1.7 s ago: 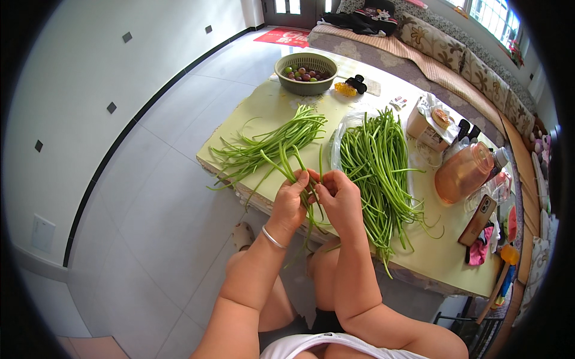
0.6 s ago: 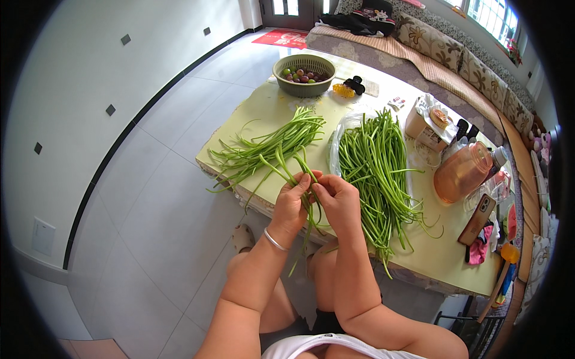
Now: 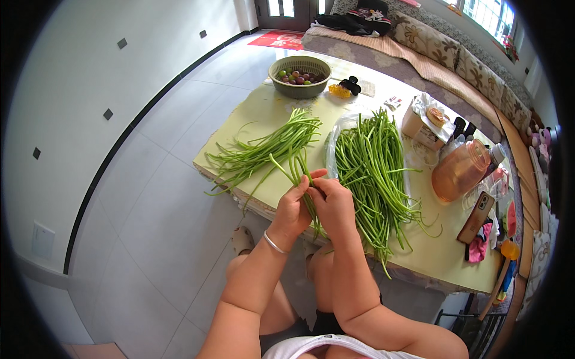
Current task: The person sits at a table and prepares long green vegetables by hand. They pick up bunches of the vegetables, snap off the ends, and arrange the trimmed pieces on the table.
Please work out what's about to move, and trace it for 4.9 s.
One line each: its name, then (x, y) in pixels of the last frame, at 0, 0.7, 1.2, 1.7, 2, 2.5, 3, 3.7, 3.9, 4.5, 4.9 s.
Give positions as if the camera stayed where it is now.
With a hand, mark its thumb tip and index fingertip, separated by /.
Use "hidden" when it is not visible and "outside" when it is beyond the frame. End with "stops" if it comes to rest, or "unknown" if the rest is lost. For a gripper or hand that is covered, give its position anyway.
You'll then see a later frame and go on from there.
bunch of long green garlic scapes: (301, 184) (286, 188) (292, 191) (295, 188) (295, 188) (297, 187) (295, 187) (298, 188) (294, 189) (278, 181) (261, 183)
left hand: (305, 176)/(324, 173) (283, 173)/(295, 177) (296, 177)/(307, 180) (304, 176)/(313, 173) (304, 177)/(307, 175) (305, 177)/(306, 176) (300, 176)/(301, 176) (302, 178)/(307, 177) (299, 177)/(305, 176) (273, 169)/(280, 170) (253, 167)/(262, 167)
right hand: (311, 189)/(313, 183) (362, 179)/(365, 170) (367, 174)/(370, 164) (336, 184)/(334, 180) (323, 193)/(324, 184) (322, 194)/(325, 188) (325, 197)/(327, 192) (322, 186)/(325, 185) (318, 192)/(321, 191) (342, 182)/(345, 186) (370, 180)/(385, 166)

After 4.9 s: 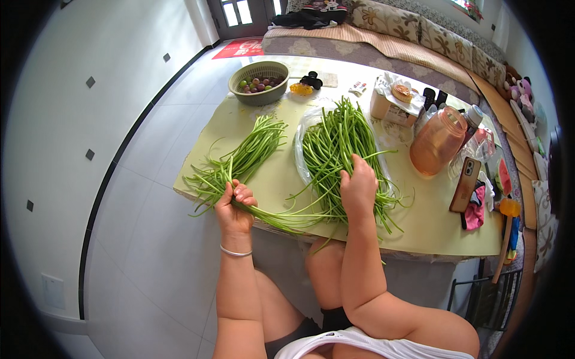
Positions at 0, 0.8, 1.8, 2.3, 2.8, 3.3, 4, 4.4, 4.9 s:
bunch of long green garlic scapes: (236, 197) (269, 198) (253, 198) (267, 200) (260, 199) (248, 204) (252, 204) (266, 203) (266, 202)
left hand: (226, 183)/(234, 181) (272, 183)/(279, 177) (247, 182)/(260, 179) (269, 183)/(274, 179) (255, 181)/(262, 177) (240, 181)/(252, 177) (252, 184)/(258, 186) (265, 183)/(271, 186) (268, 184)/(274, 187)
right hand: (344, 171)/(356, 154) (319, 173)/(317, 165) (349, 171)/(351, 166) (307, 180)/(306, 172) (282, 200)/(285, 193) (314, 188)/(312, 176) (309, 172)/(310, 173) (294, 202)/(290, 197) (269, 276)/(276, 270)

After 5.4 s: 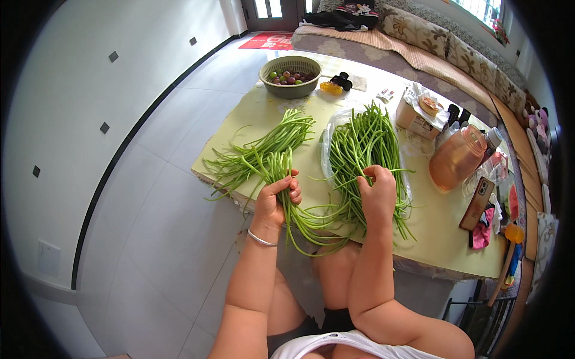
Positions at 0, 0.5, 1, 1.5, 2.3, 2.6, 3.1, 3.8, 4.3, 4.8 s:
bunch of long green garlic scapes: (284, 196) (288, 196) (275, 194) (286, 196) (281, 195) (269, 194) (280, 197) (275, 195) (276, 194) (289, 197)
left hand: (287, 177)/(297, 171) (291, 180)/(295, 176) (273, 173)/(282, 167) (290, 181)/(294, 174) (277, 172)/(288, 161) (262, 170)/(276, 161) (281, 179)/(286, 173) (275, 175)/(280, 172) (276, 175)/(282, 173) (292, 178)/(298, 177)
right hand: (360, 179)/(365, 173) (356, 174)/(358, 170) (339, 179)/(346, 177) (363, 172)/(368, 171) (311, 205)/(313, 199) (348, 181)/(349, 176) (368, 174)/(371, 167) (322, 178)/(326, 165) (346, 168)/(355, 156) (327, 194)/(327, 191)

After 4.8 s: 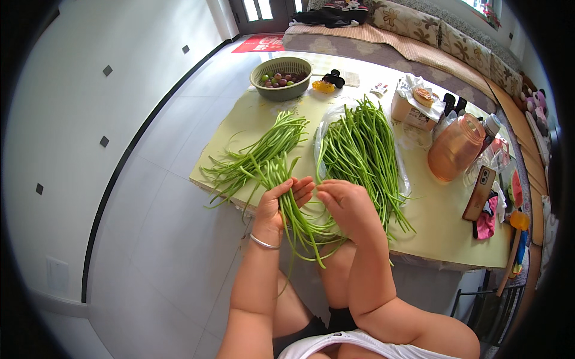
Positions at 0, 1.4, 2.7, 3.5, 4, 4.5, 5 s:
bunch of long green garlic scapes: (286, 199) (272, 203) (287, 200) (282, 200) stops
left hand: (287, 181)/(293, 179) (269, 180)/(278, 176) (289, 179)/(294, 175) (284, 179)/(296, 172) (282, 179)/(284, 172) (272, 179)/(280, 172) (281, 183)/(288, 172)
right hand: (321, 195)/(322, 192) (344, 169)/(346, 158) (326, 184)/(318, 179) (359, 172)/(373, 162) (337, 185)/(333, 175) (363, 166)/(376, 157) (370, 164)/(374, 157)

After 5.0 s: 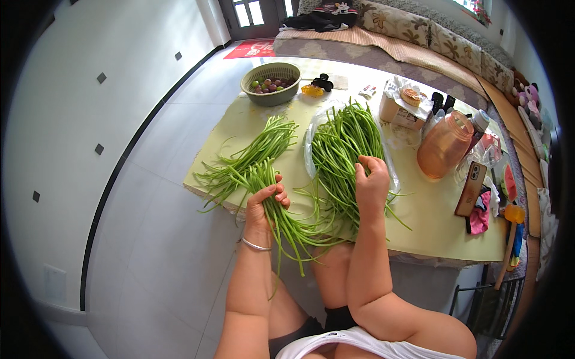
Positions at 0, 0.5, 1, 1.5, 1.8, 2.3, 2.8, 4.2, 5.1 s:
left hand: (272, 187)/(279, 176) (279, 186)/(283, 177) (276, 186)/(284, 176) (277, 188)/(278, 178) (270, 185)/(272, 178) (275, 187)/(281, 178) (281, 187)/(284, 178) (281, 188)/(284, 178) (284, 187)/(292, 179)
right hand: (359, 165)/(362, 159) (319, 205)/(312, 197) (355, 170)/(368, 160) (337, 176)/(335, 168) (308, 220)/(311, 218) (355, 169)/(365, 163) (330, 182)/(333, 180) (312, 176)/(307, 167) (352, 166)/(359, 159)

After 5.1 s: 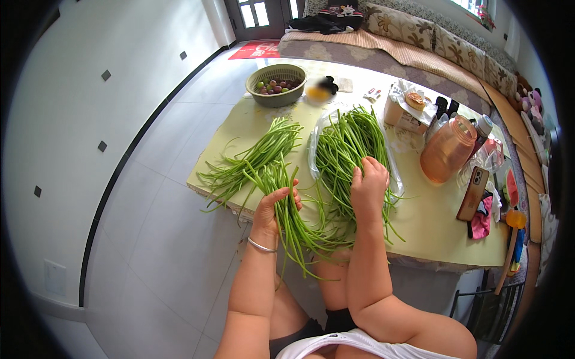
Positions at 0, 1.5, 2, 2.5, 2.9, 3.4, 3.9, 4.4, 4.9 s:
left hand: (286, 189)/(295, 181) (282, 189)/(284, 183) stops
right hand: (355, 169)/(362, 162) (328, 179)/(334, 171) (306, 201)/(306, 195) (351, 170)/(353, 165) (307, 209)/(311, 205) (352, 172)/(363, 165) (354, 168)/(355, 160) (321, 187)/(323, 178) (338, 176)/(347, 165)

